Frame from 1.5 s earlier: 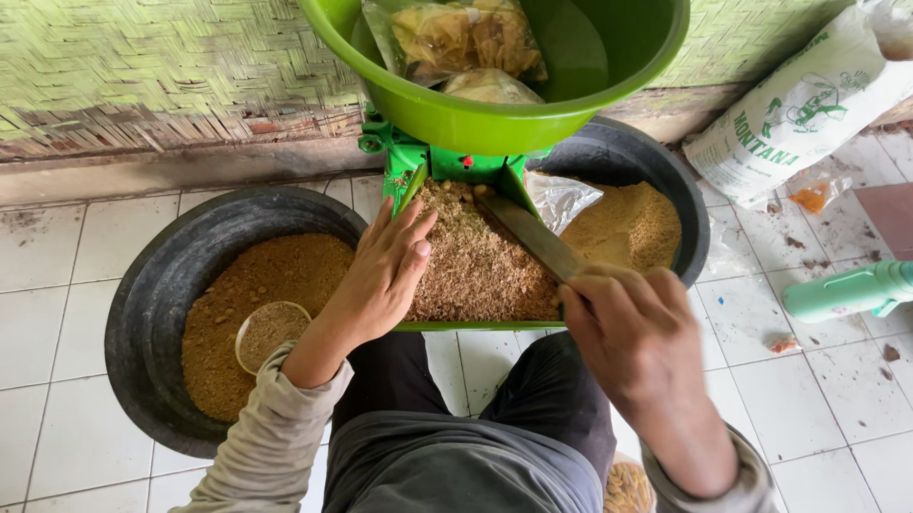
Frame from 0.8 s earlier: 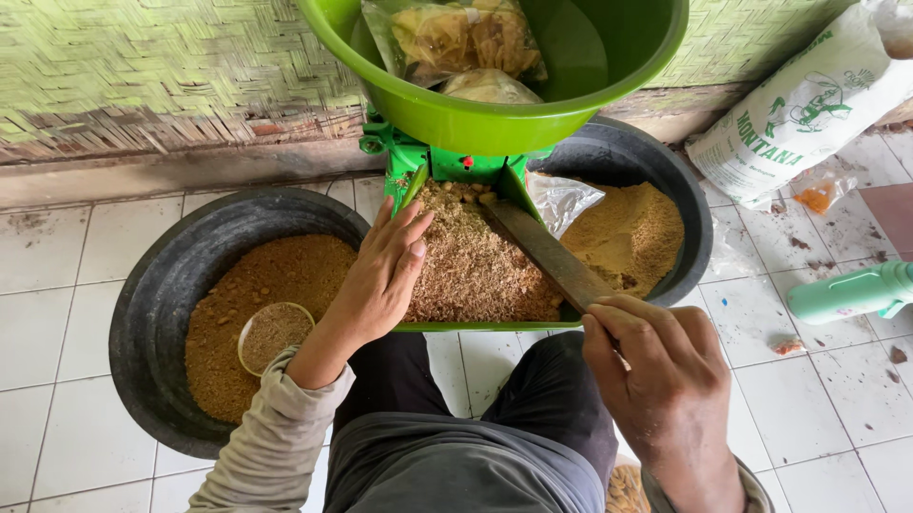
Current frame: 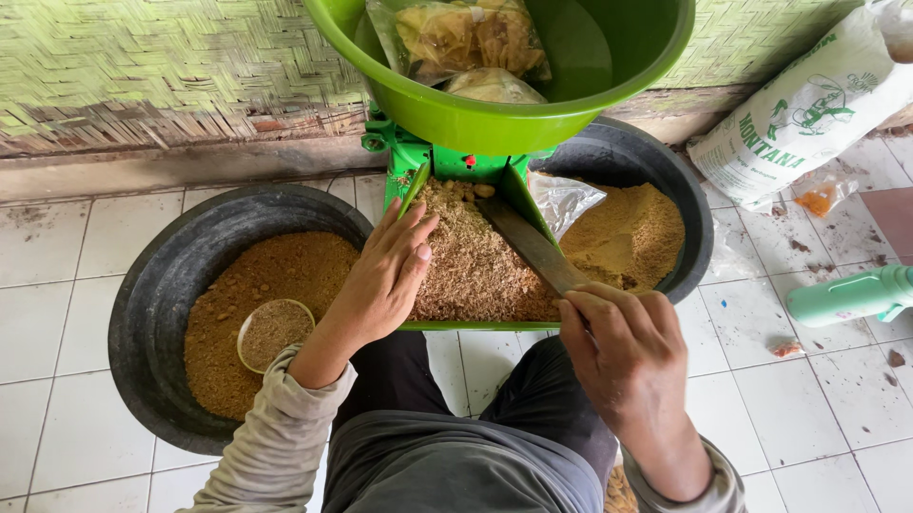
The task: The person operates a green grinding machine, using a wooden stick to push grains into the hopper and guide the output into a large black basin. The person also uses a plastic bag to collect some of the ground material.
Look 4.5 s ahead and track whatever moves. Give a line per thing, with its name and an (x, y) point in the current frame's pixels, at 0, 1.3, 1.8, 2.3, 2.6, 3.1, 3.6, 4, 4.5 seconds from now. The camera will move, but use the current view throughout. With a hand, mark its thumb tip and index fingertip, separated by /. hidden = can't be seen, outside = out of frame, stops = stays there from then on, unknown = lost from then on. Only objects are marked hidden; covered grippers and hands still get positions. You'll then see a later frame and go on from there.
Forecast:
flat wooden stick: (541, 252) (542, 249) (554, 263) (533, 241) (525, 239) (623, 283) (553, 260) (556, 268) (541, 243)
right hand: (562, 308)/(573, 302) (576, 302)/(586, 297) (589, 319)/(603, 313) (565, 300)/(573, 285) (550, 302)/(556, 281) (701, 324)/(726, 326) (593, 317)/(612, 319) (587, 307)/(603, 307) (574, 288)/(588, 287)

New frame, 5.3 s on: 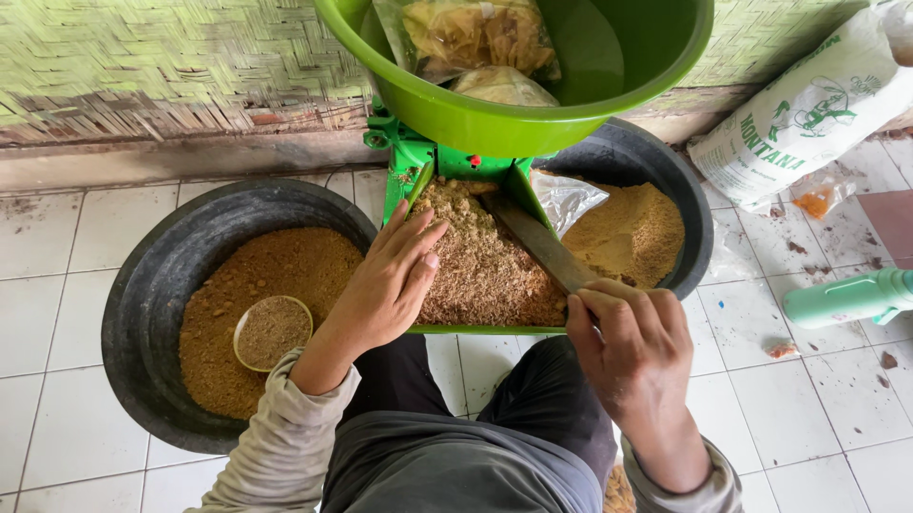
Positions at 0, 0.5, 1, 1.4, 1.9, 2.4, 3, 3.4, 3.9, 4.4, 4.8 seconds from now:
flat wooden stick: (545, 248) (546, 256) (542, 241) (546, 247) (559, 265) (551, 270) (568, 280) (554, 264) (534, 255) stops
right hand: (576, 302)/(594, 304) (575, 304)/(589, 302) (576, 289)/(593, 299) (567, 286)/(583, 288) (598, 322)/(642, 300) (567, 333)/(629, 325) (582, 343)/(638, 349) (574, 319)/(622, 323) (553, 310)/(597, 312) (551, 309)/(594, 310) (547, 305)/(590, 311)

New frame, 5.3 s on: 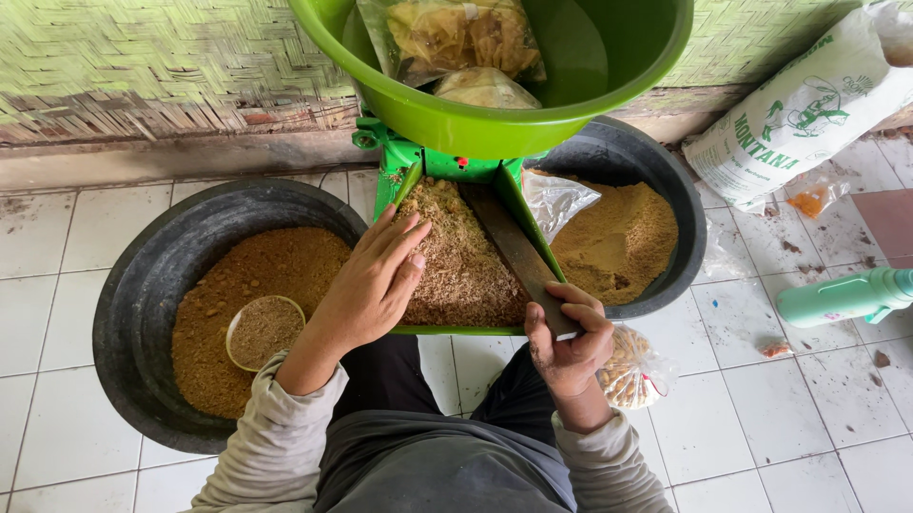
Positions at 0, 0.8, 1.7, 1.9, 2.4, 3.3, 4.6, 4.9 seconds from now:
flat wooden stick: (516, 254) (510, 255) (541, 281) (533, 268) (518, 256) stops
right hand: (529, 301)/(572, 305) (513, 299)/(552, 302) (560, 340)/(604, 344) (547, 321)/(586, 322) (524, 310)/(553, 300) (533, 315)/(556, 301) (537, 313)/(554, 290) (537, 313)/(553, 288)

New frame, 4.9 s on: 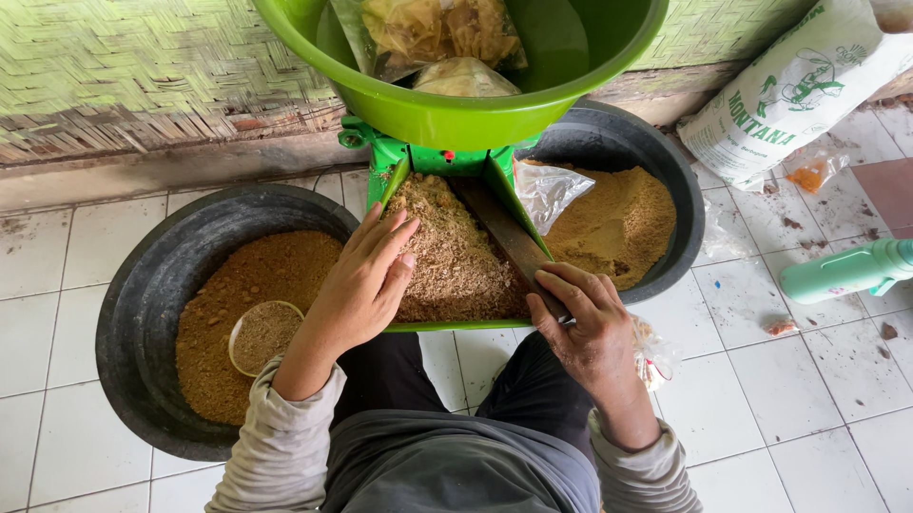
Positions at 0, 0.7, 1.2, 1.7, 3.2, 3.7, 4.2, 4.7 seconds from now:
flat wooden stick: (511, 242) (505, 244) (520, 256) (521, 251) (507, 245) (529, 264) (538, 270) (520, 253)
right hand: (531, 303)/(545, 277) (521, 305)/(532, 279) (535, 311)/(549, 294) (541, 311)/(555, 289) (519, 311)/(533, 289) (542, 318)/(559, 304) (565, 332)/(587, 317) (552, 314)/(563, 302)

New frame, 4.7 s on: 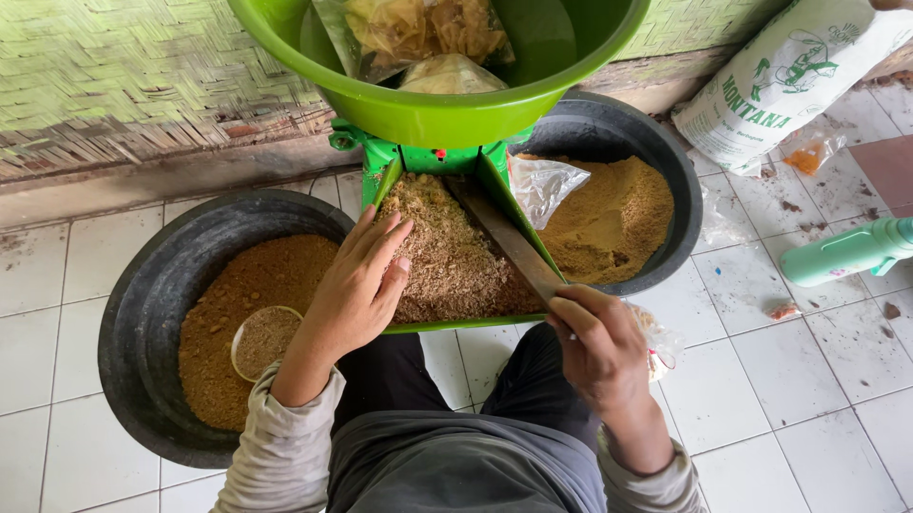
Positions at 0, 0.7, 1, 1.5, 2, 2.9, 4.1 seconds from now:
flat wooden stick: (514, 249) (512, 245) (533, 258) (529, 259) (528, 257) (515, 257) (550, 278)
right hand: (548, 310)/(558, 297) (540, 299)/(560, 289) (564, 310)/(595, 302) (566, 316)/(595, 311) (562, 313)/(585, 308) (538, 308)/(567, 299) (601, 338)/(629, 336)

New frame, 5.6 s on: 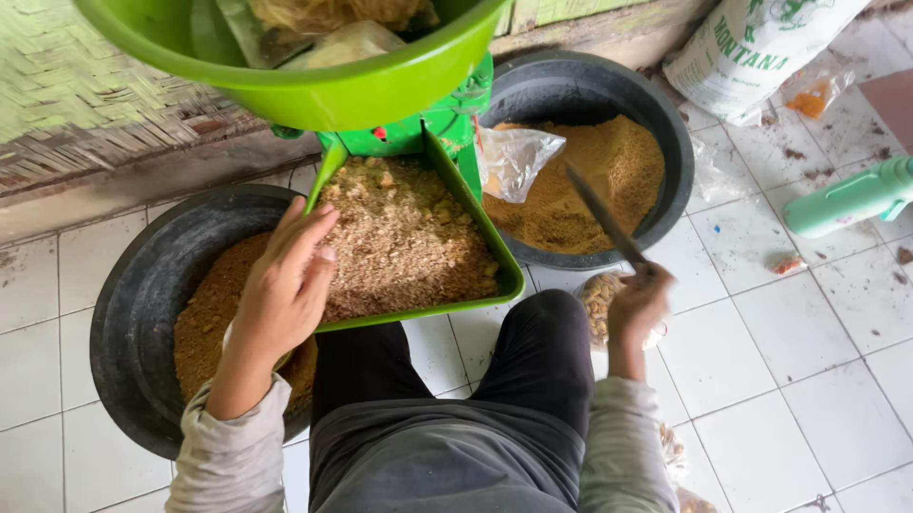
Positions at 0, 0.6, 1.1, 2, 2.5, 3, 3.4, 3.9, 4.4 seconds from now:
flat wooden stick: (606, 221) (564, 223) (557, 240) (546, 239) (543, 240) (543, 239) (549, 237) (560, 232) (641, 225)
right hand: (644, 266)/(647, 265) (596, 236)/(604, 239) (579, 247)/(585, 242) (560, 246)/(564, 240) (558, 249)/(561, 242) (557, 247)/(561, 243) (559, 246)/(563, 239) (590, 237)/(596, 233) (775, 315)/(762, 304)

